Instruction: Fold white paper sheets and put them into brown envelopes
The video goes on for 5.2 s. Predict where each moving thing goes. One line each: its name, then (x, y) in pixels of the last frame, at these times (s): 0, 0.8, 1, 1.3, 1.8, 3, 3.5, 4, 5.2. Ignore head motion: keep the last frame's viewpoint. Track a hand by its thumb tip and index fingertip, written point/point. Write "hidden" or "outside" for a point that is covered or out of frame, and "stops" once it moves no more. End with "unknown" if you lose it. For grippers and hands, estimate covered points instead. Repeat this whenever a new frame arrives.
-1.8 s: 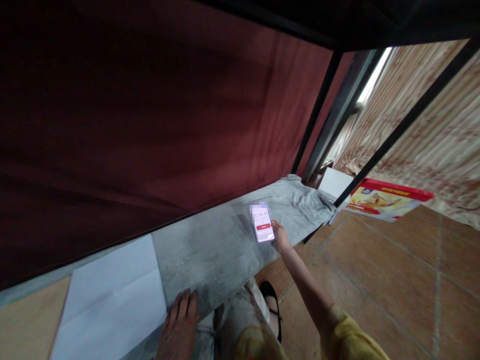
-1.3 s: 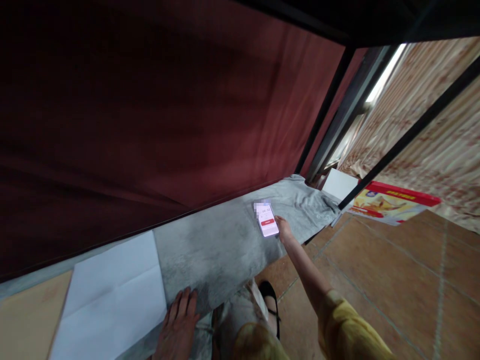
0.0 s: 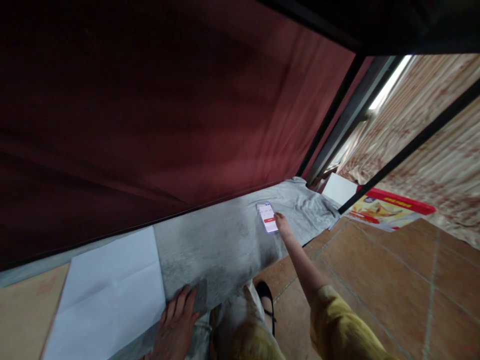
white paper sheet: (109, 288) (109, 288) (109, 288) (109, 288) (109, 288) (114, 282) (129, 268) (190, 267) (209, 260)
left hand: (190, 309)/(195, 292) (189, 309)/(194, 292) (189, 309)/(195, 292) (189, 314)/(191, 295) (137, 328)/(123, 310) unknown
right hand: (272, 213)/(271, 212) (265, 227)/(277, 214) (253, 245)/(253, 230) (247, 254)/(245, 243) (248, 253)/(245, 243) (155, 264)/(159, 258) (167, 256)/(165, 250) (215, 244)/(219, 246) (227, 233)/(227, 233)

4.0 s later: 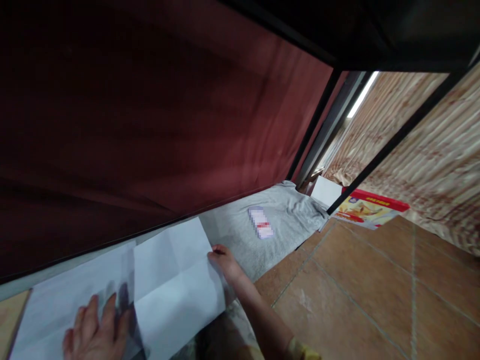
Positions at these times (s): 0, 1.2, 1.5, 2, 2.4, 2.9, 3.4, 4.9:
white paper sheet: (179, 282) (200, 272) (187, 235) (193, 270) (202, 283) (192, 258) (194, 260) (192, 257)
left hand: (127, 314)/(116, 287) (163, 277)/(166, 274) (149, 259)/(142, 258) (167, 298)/(170, 287) (172, 322)/(177, 295) (172, 287)/(154, 273) (171, 286)/(158, 271) (199, 280)/(186, 262)
right hand: (206, 255)/(210, 256) (218, 241)/(219, 241) (218, 220)/(218, 221) (229, 257)/(223, 256) (234, 274)/(226, 267) (228, 256)/(227, 246) (228, 256)/(226, 245) (199, 259)/(197, 246)

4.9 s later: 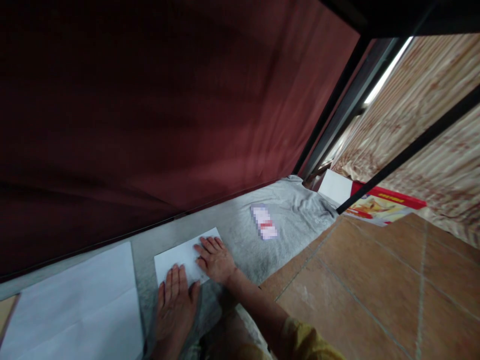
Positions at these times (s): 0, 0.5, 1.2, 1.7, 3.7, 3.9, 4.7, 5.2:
white paper sheet: (188, 261) (189, 261) (190, 264) (193, 264) (188, 276) (187, 277) (188, 276) (186, 270)
left hand: (196, 286)/(182, 266) (196, 292)/(181, 271) (201, 293)/(199, 272) (202, 293)/(199, 273) unknown
right hand: (197, 262)/(195, 248) (216, 253)/(219, 236) (223, 252)/(221, 244) (224, 254)/(221, 259) (214, 271)/(205, 265) (214, 273)/(206, 266) (215, 272)/(208, 266) (213, 268)/(207, 263)

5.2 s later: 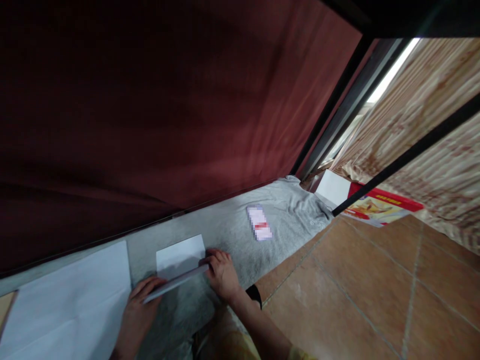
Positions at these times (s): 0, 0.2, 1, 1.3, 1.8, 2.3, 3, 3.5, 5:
white paper sheet: (181, 270) (180, 268) (180, 261) (181, 261) (180, 263) (180, 259) (181, 258) (183, 257) (182, 268)
left hand: (162, 293)/(165, 286) (164, 286)/(164, 284) (165, 284)/(162, 287) (164, 284)/(162, 284) (162, 286)/(162, 285) (160, 279)/(154, 267) (161, 287)/(171, 259) (167, 290)/(182, 264) (140, 286)/(143, 276)
right hand: (207, 268)/(201, 264) (204, 267)/(203, 263) (204, 264)/(204, 261) (205, 264)/(204, 261) (206, 266)/(203, 263) (205, 262)/(205, 259) (203, 262)/(205, 260) (203, 262)/(206, 259) (206, 276)/(199, 278)

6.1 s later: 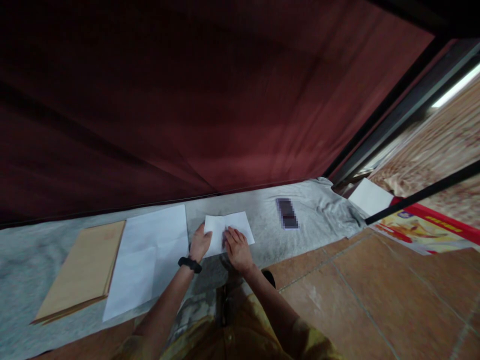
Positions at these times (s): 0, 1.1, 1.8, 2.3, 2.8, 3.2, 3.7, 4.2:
left hand: (212, 232)/(212, 223) (223, 244)/(226, 230) (228, 234)/(227, 221) (219, 237)/(210, 224) (215, 239)/(210, 226) (216, 239)/(207, 228) (210, 245)/(204, 233) (210, 241)/(206, 236)
right hand: (227, 244)/(224, 234) (224, 237)/(222, 225) (236, 235)/(237, 222) (240, 232)/(242, 220) (220, 238)/(220, 227) (238, 234)/(240, 222) (237, 246)/(236, 233) (227, 256)/(226, 241)

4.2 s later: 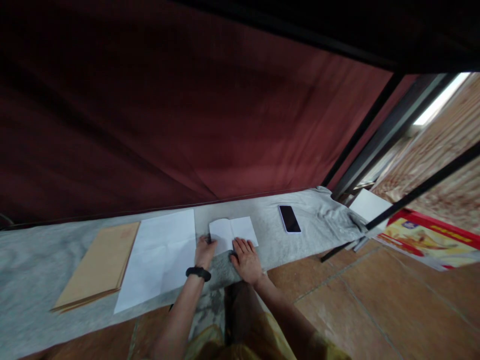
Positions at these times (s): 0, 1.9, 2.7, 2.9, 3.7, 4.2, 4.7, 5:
left hand: (216, 242)/(213, 238) (234, 238)/(232, 227) (208, 244)/(203, 227) (216, 258)/(220, 247) (220, 245)/(215, 232) (237, 252)/(238, 240) (232, 257)/(230, 241) (229, 257)/(221, 243)
right hand: (232, 257)/(232, 242) (248, 247)/(246, 252) (246, 242)/(240, 238) (248, 252)/(243, 249) (253, 245)/(251, 236) (251, 244)/(249, 238) (236, 246)/(235, 234) (244, 245)/(246, 232)

